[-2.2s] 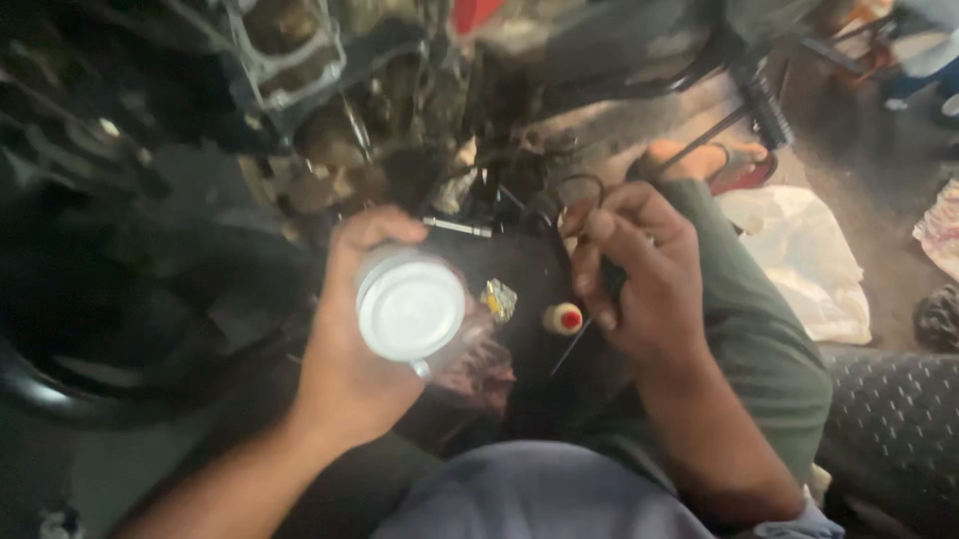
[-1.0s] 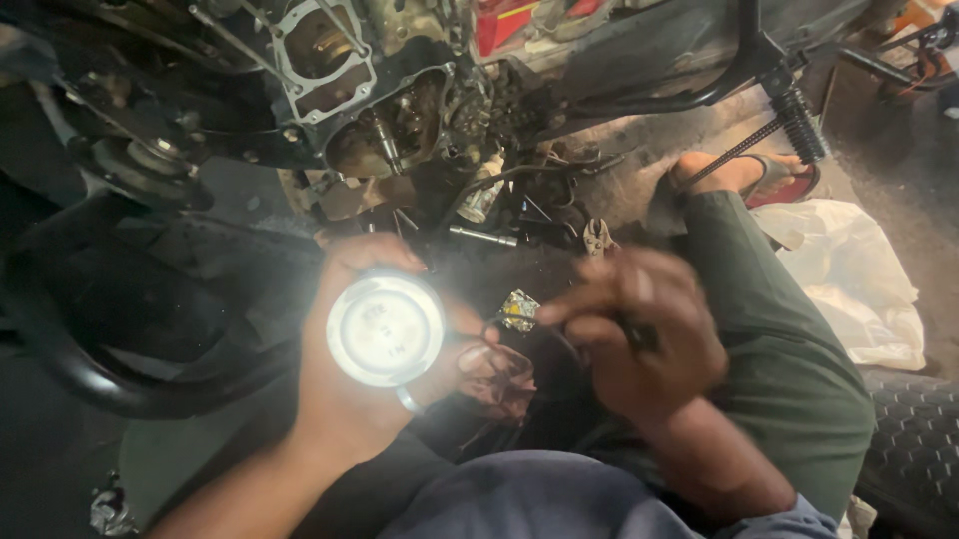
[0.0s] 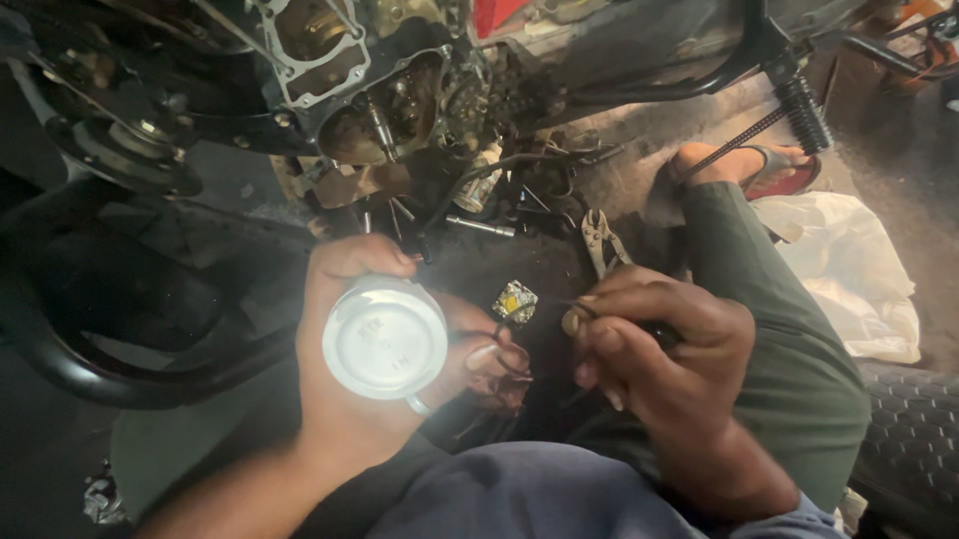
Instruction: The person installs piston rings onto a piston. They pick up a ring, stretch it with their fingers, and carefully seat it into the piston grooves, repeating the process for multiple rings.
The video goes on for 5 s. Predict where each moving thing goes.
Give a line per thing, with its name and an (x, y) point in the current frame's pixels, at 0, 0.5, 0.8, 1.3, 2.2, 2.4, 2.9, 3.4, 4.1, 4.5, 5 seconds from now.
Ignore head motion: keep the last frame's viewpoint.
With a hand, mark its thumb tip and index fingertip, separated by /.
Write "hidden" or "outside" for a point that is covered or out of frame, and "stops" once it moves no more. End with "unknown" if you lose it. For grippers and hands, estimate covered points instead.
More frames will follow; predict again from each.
silver piston: (385, 338) (390, 364) (387, 352) (388, 362) (385, 431) (387, 418) (384, 405) (383, 398) (381, 429) (403, 353) (393, 348)
thin black piston ring: (545, 340) (544, 350) (543, 351) (545, 356) (570, 440) (574, 434) (569, 413) (568, 415) (567, 421) hidden hidden
left hand: (486, 357)/(401, 279) (493, 367)/(399, 295) (489, 367)/(402, 288) (490, 373)/(400, 290) (508, 453)/(410, 347) (516, 442)/(416, 335) (497, 427)/(408, 331) (493, 421)/(407, 324) (498, 448)/(398, 349) (489, 355)/(408, 289) (474, 348)/(392, 278)
right hand: (603, 321)/(592, 318) (612, 321)/(596, 318) (615, 321)/(597, 321) (623, 339)/(604, 326) (665, 432)/(643, 413) (667, 431)/(645, 412) (659, 393)/(623, 379) (666, 407)/(624, 388) (668, 401)/(628, 390) (539, 468)/(569, 313) (478, 428)/(511, 277)

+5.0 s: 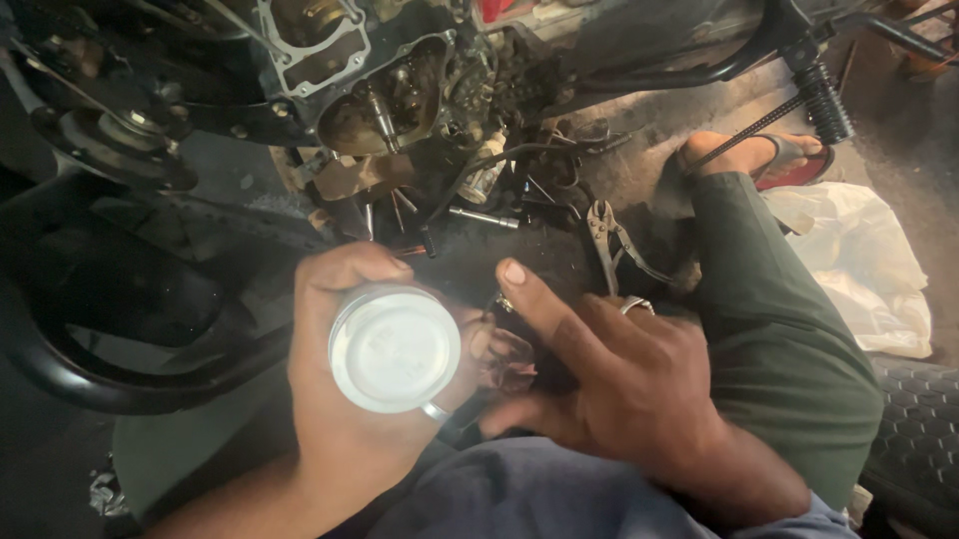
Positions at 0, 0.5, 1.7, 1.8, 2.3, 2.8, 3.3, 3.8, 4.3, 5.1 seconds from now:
silver piston: (394, 349) (374, 397) (370, 451) (368, 457) (369, 475) (372, 475) (407, 266) (421, 264) (429, 270) (439, 278)
thin black piston ring: hidden hidden (565, 425) (565, 430) (568, 453) (570, 456) (527, 252) (522, 287) (517, 320) (527, 326)
left hand: (478, 349)/(392, 277) (486, 379)/(387, 303) (496, 437)/(395, 358) (499, 443)/(396, 359) (513, 473)/(414, 379) (507, 463)/(414, 366) (482, 278)/(418, 220) (503, 294)/(428, 213) (502, 312)/(448, 229) (509, 325)/(474, 242)
right hand: (482, 430)/(516, 275) (540, 434)/(609, 325) (570, 506)/(651, 385) (569, 515)/(639, 389) (606, 445)/(644, 399) (630, 445)/(654, 412) (528, 293)/(502, 288) (598, 317)/(616, 322) (547, 337)/(555, 343) (544, 359)/(555, 350)

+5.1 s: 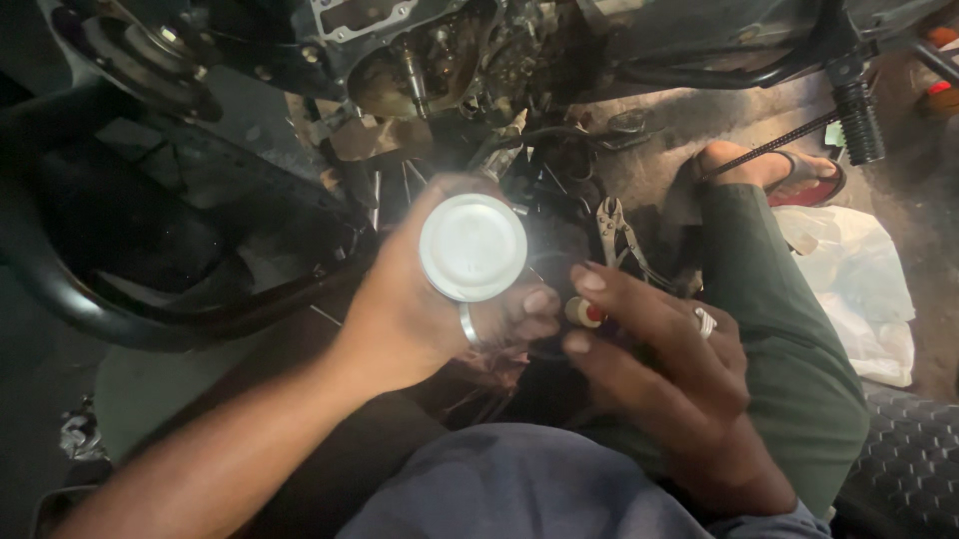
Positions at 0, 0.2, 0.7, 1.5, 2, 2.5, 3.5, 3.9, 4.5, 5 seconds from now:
silver piston: (472, 247) (481, 248) (543, 296) (538, 273) (534, 300) (520, 290) (515, 285) (519, 288) (517, 306) (520, 288)
thin black piston ring: (557, 305) (555, 305) (547, 305) (537, 305) (536, 300) (525, 293) (521, 289) (524, 291) (517, 311) (519, 291)
left hand: (540, 303)/(511, 214) (540, 304)/(512, 224) (540, 336)/(565, 253) (532, 330)/(562, 229) (551, 367)/(562, 251) (540, 352)/(532, 233) (526, 336)/(513, 232) (533, 335)/(507, 235) (524, 379)/(542, 268) (476, 375)/(544, 246)
right hand: (570, 341)/(586, 332) (555, 343)/(582, 335) (478, 368)/(529, 369) (508, 377)/(536, 317) (588, 292)/(586, 243) (567, 306)/(573, 251) (565, 300)/(577, 267) (566, 302)/(578, 277) (574, 323)/(575, 309) (489, 350)/(585, 259)

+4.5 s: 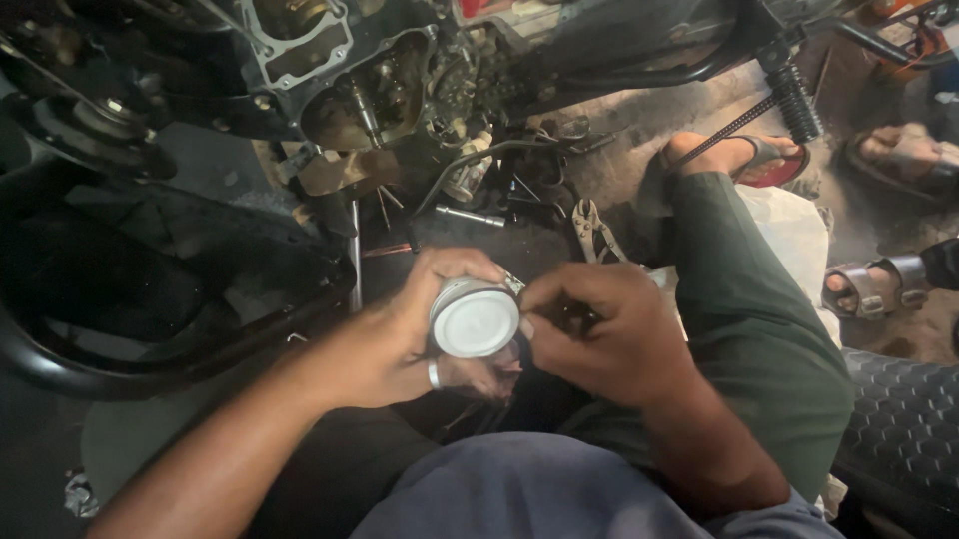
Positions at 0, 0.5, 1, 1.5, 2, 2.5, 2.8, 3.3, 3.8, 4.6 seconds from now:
silver piston: (474, 316) (462, 299) (488, 275) (504, 271) (506, 275) (496, 260) (489, 259) (489, 263) (497, 238) (518, 258)
thin black piston ring: (475, 320) (462, 302) (488, 272) (494, 271) (499, 274) (489, 242) (483, 243) (482, 248) (491, 229) (513, 262)
left hand: (488, 386)/(493, 277) (416, 385)/(488, 256) (483, 340)/(460, 235) (474, 318)/(473, 223) (483, 329)/(483, 235) (470, 278)/(469, 255) (464, 268)/(458, 266) (466, 273)/(460, 267) (495, 280)/(475, 232) (498, 341)/(492, 217)
right hand: (532, 326)/(531, 312) (446, 361)/(516, 265) (487, 301)/(524, 264) (508, 316)/(526, 229) (504, 316)/(518, 241) (483, 283)/(512, 257) (478, 283)/(494, 266) (477, 291)/(488, 273) (485, 266)/(525, 229) (542, 284)/(543, 225)

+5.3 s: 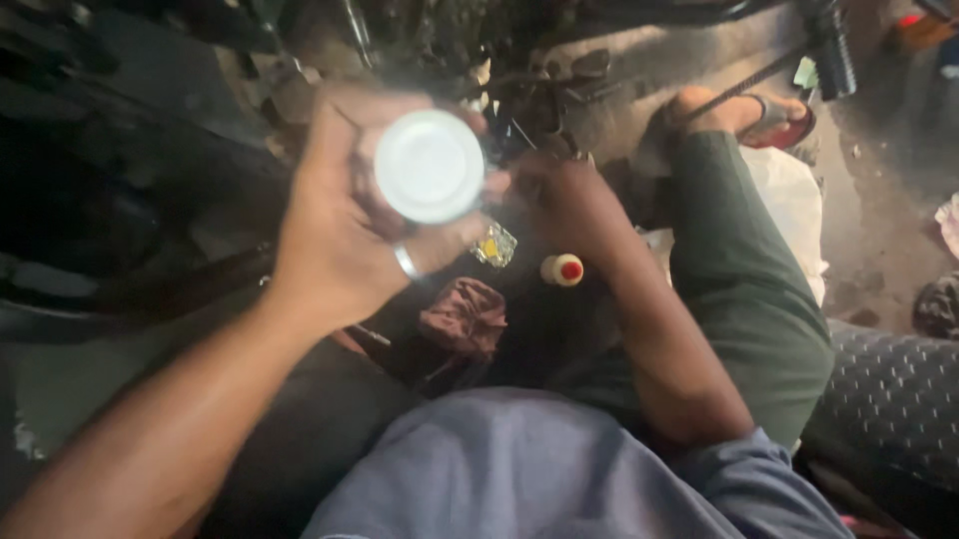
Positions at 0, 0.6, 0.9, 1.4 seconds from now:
silver piston: (429, 166) (429, 156) (440, 152) (280, 215)
thin black piston ring: (474, 176) (430, 152) (440, 151) (275, 207)
left hand: (478, 233)/(424, 119) (464, 214)/(440, 111) (485, 208)/(457, 95) (385, 242)/(318, 156)
right hand: (513, 201)/(514, 182) (495, 237)/(494, 232) (498, 238)/(499, 236) (483, 232)/(482, 224)

